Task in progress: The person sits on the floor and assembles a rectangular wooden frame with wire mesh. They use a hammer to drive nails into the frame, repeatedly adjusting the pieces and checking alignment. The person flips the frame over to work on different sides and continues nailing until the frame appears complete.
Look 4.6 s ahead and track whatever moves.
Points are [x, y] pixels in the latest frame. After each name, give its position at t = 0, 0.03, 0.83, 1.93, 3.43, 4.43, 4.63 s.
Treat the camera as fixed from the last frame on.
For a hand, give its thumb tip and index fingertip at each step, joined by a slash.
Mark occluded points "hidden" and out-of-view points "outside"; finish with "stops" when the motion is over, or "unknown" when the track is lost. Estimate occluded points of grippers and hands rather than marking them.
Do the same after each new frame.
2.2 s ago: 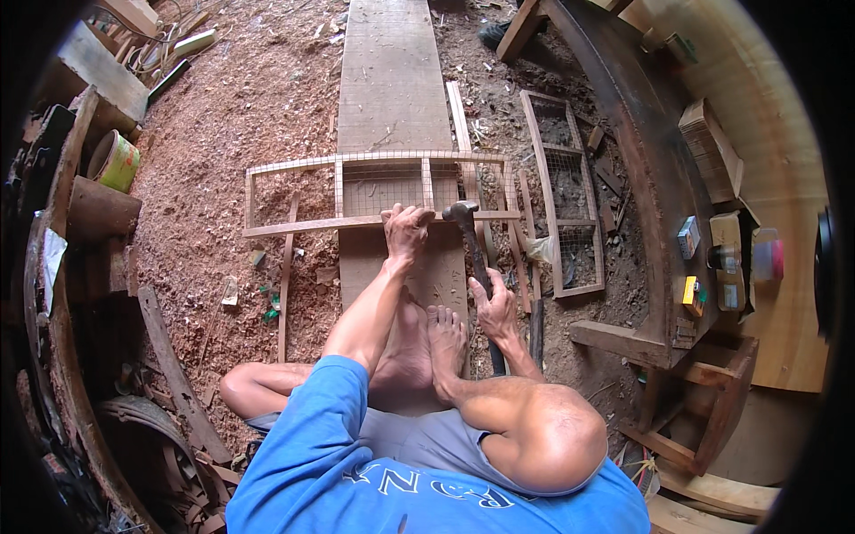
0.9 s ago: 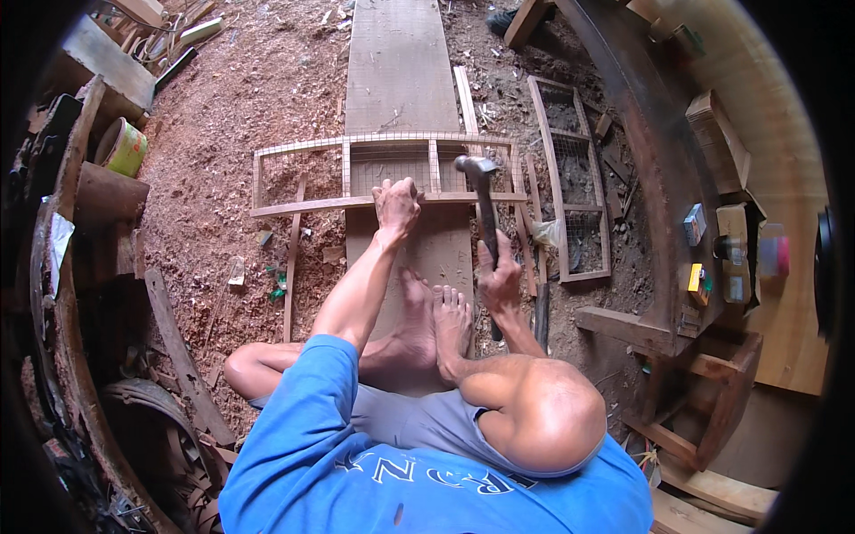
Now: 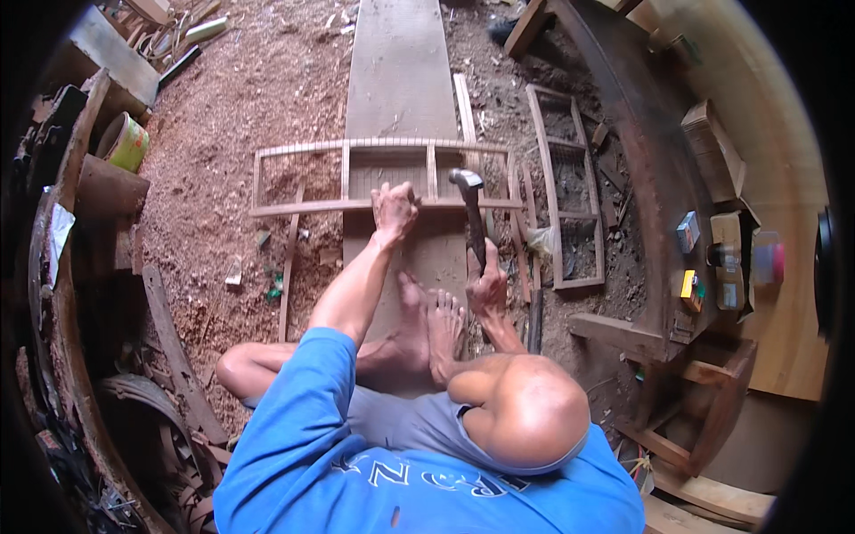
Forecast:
claw hammer: [476, 220] [473, 223] [478, 307] [481, 257] [472, 220] [472, 290] [450, 299]
left hand: [418, 200]/[411, 201] [418, 200]/[411, 201] [355, 207]/[355, 198] [411, 207]/[411, 203] [432, 201]/[422, 201] [354, 219]/[352, 213] [315, 231]/[322, 225]
right hand: [473, 254]/[481, 240] [469, 255]/[477, 242] [485, 423]/[466, 395] [480, 264]/[484, 263] [472, 220]/[479, 224] [488, 391]/[476, 373] [491, 412]/[459, 390]

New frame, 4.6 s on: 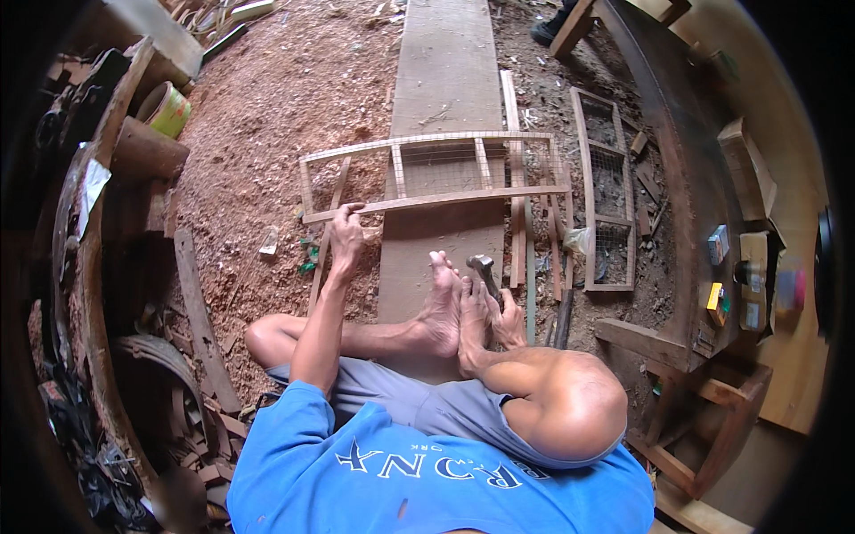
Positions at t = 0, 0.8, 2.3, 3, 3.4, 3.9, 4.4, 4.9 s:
claw hammer: [490, 286] [472, 276] [478, 300] [479, 258] [481, 242] [461, 231] [445, 220] [443, 222]
left hand: [356, 213]/[362, 208] [402, 212]/[406, 217] [397, 213]/[395, 213] [403, 204]/[400, 202] [408, 200]/[403, 199] stops
right hand: [518, 402]/[489, 378] [480, 291]/[481, 278] [497, 414]/[488, 380] [506, 403]/[492, 386] [487, 310]/[492, 303] [465, 258]/[471, 256] [450, 247]/[454, 242] [452, 249]/[456, 241]

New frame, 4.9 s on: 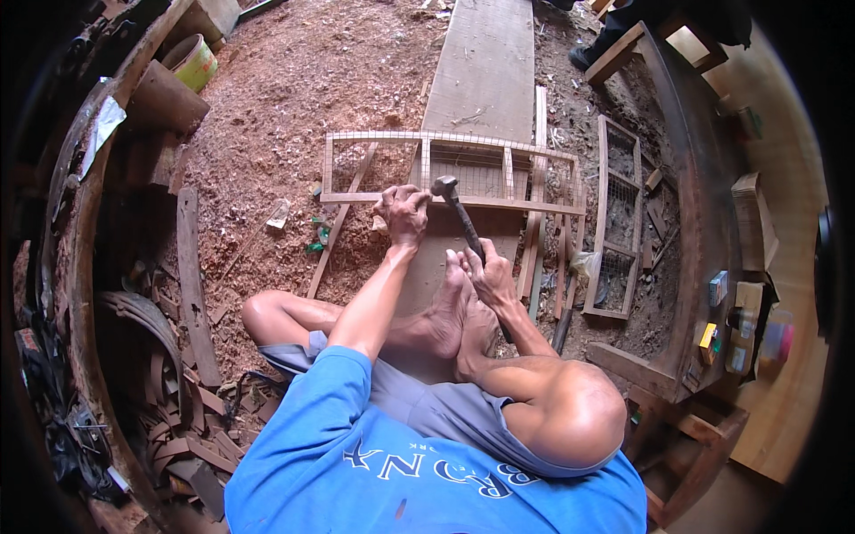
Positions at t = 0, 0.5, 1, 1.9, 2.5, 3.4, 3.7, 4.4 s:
wooden frame with wire mesh: [460, 170] [460, 169] [459, 167] [458, 165] [459, 170] [452, 181] [460, 180] [440, 110]
claw hammer: [465, 224] [465, 211] [463, 214] [463, 226] [538, 279] [543, 360] [542, 362] [554, 334]
left hand: [427, 200]/[428, 197] [405, 191]/[391, 204] [408, 190]/[393, 206] [406, 190]/[390, 207] [368, 195]/[357, 204] [427, 142]/[402, 139] [429, 150]/[404, 154] [403, 120]/[416, 150]
right hand: [470, 252]/[474, 244] [472, 244]/[476, 235] [473, 258]/[478, 249] [525, 380]/[529, 370] [503, 377]/[509, 368] [508, 391]/[520, 386] [506, 391]/[518, 384] [520, 279]/[531, 278]

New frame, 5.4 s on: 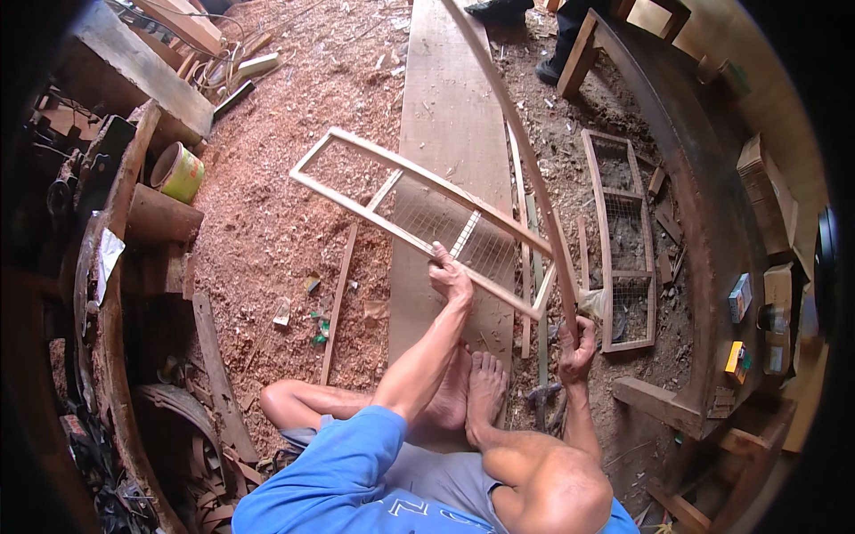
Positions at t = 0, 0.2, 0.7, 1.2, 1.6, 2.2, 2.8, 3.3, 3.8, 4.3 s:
wooden frame with wire mesh: [427, 220] [429, 246] [441, 227] [451, 200] [461, 197] stops
long thin wooden strip: [526, 150] [516, 173] [484, 178] [487, 204] [436, 202] [426, 197] [427, 197] [428, 206] [432, 208] [421, 201]
left hand: [435, 242]/[451, 259] [457, 269]/[465, 294] [451, 252]/[444, 273] [433, 217]/[419, 207] [431, 224]/[415, 204] [427, 223]/[423, 207] [440, 215]/[422, 205] [440, 211]/[422, 204] [441, 211]/[424, 210] [436, 215]/[417, 211]
right hand: [564, 326]/[568, 323] [571, 318]/[575, 313] [558, 312]/[561, 307] [502, 306]/[507, 296] [459, 315]/[468, 285] [446, 316]/[454, 281] [446, 335]/[452, 296] [461, 339]/[454, 296] [458, 339]/[455, 304] [461, 334]/[453, 319]

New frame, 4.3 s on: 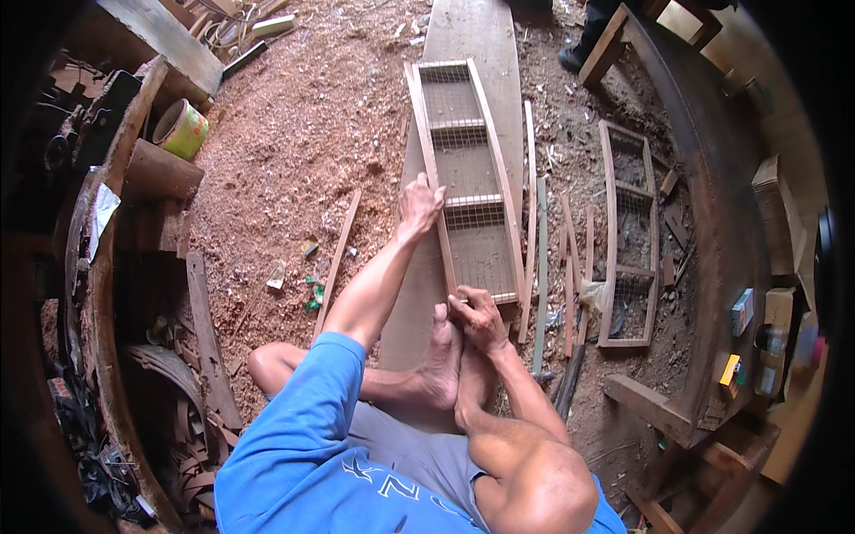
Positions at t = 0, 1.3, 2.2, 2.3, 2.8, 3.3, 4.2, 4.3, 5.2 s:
left hand: [444, 187]/[424, 182] [445, 177]/[430, 178] [441, 182]/[427, 179] [441, 183]/[425, 171] [445, 187]/[426, 166] [449, 185]/[428, 162] stops

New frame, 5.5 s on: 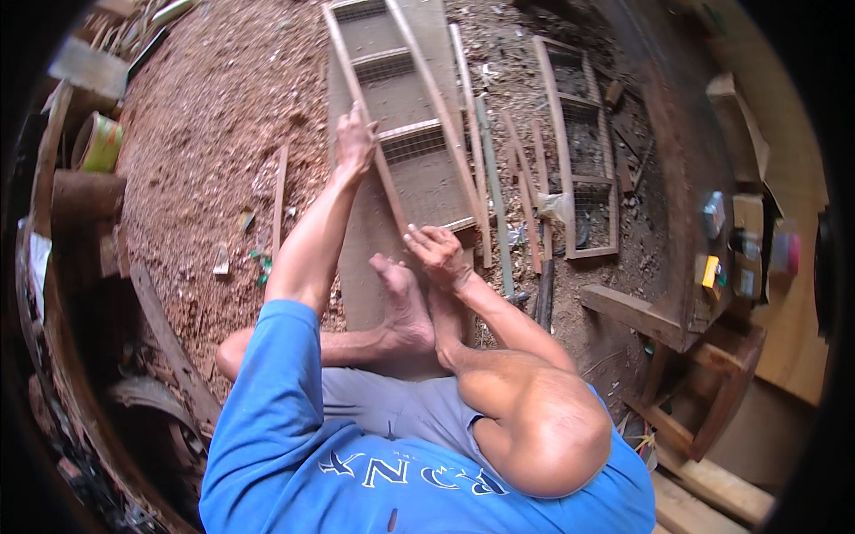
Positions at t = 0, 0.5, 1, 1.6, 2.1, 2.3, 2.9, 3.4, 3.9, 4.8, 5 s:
left hand: [376, 123]/[359, 105] [391, 192]/[370, 136] [392, 201]/[369, 133] [398, 201]/[374, 138] [403, 201]/[379, 133] [406, 198]/[381, 135] [397, 191]/[382, 133] [403, 195]/[403, 190] [399, 198]/[397, 195] [401, 228]/[402, 218] [402, 228]/[402, 219]
right hand: [407, 259]/[409, 235] [409, 250]/[406, 235] [552, 213]/[548, 206] [554, 203]/[554, 199] [562, 211]/[563, 210] [561, 213]/[562, 211] [571, 213]/[574, 209] [571, 207]/[573, 211] [461, 210]/[459, 204] [422, 235]/[419, 228] [416, 238]/[415, 230]

